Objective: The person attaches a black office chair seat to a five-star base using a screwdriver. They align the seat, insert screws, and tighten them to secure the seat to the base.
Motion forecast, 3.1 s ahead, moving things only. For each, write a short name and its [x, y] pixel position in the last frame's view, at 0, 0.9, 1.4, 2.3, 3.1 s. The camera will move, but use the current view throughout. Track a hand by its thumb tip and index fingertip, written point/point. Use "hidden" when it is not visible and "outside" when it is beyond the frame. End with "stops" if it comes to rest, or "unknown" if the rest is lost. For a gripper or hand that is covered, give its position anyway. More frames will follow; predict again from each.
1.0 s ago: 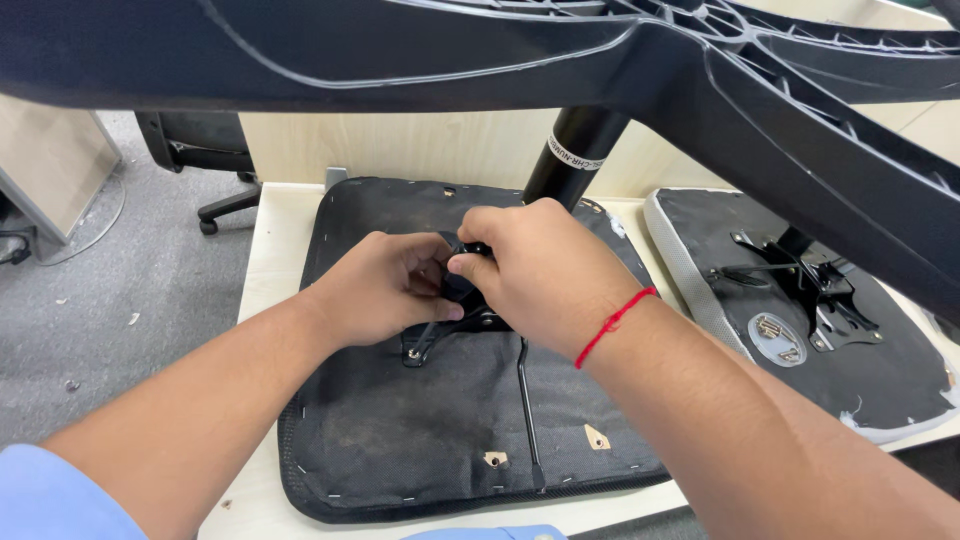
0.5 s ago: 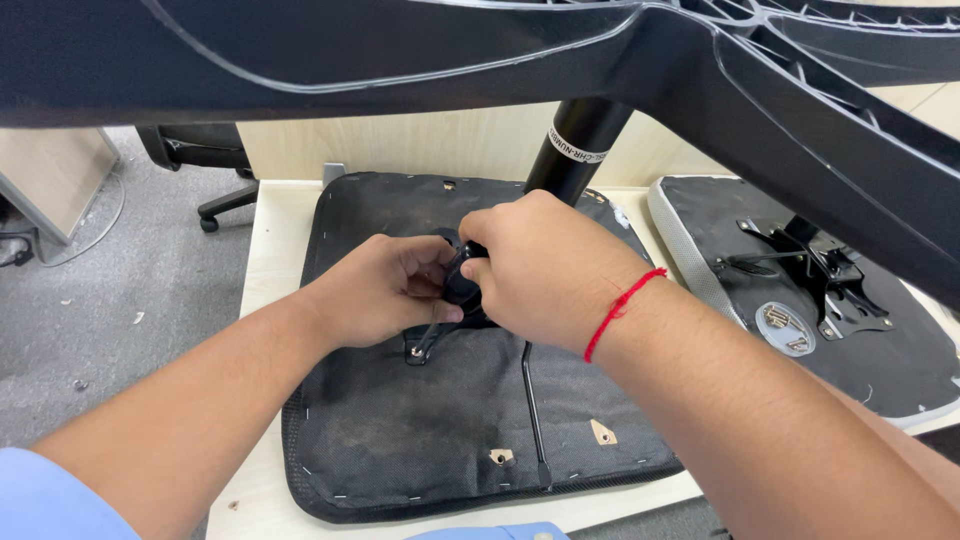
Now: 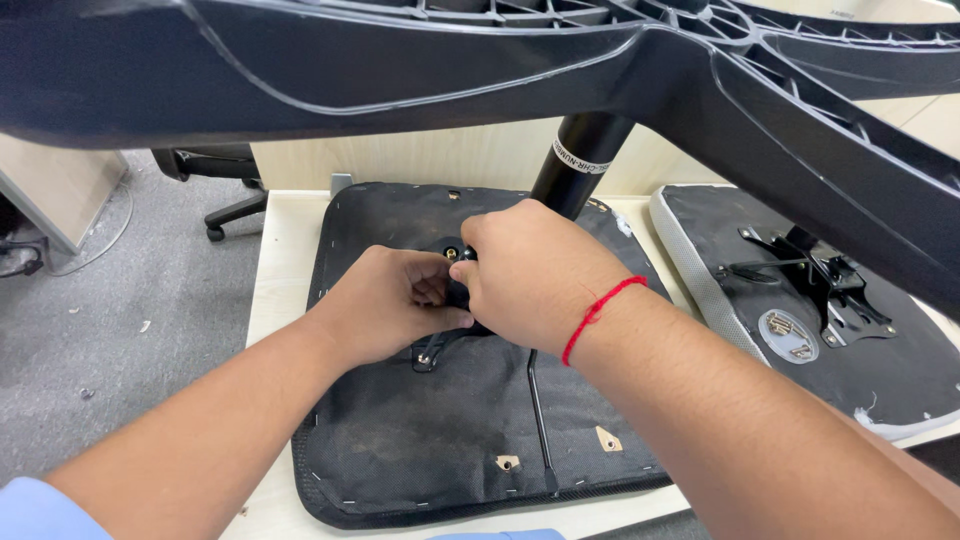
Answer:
black round tension knob: [461, 280] [456, 283] [448, 284] [440, 290] [460, 271]
right hand: [457, 273]/[488, 274] [453, 277]/[453, 265] [444, 277]/[453, 266] [449, 291]/[459, 269] [463, 277]/[486, 255]

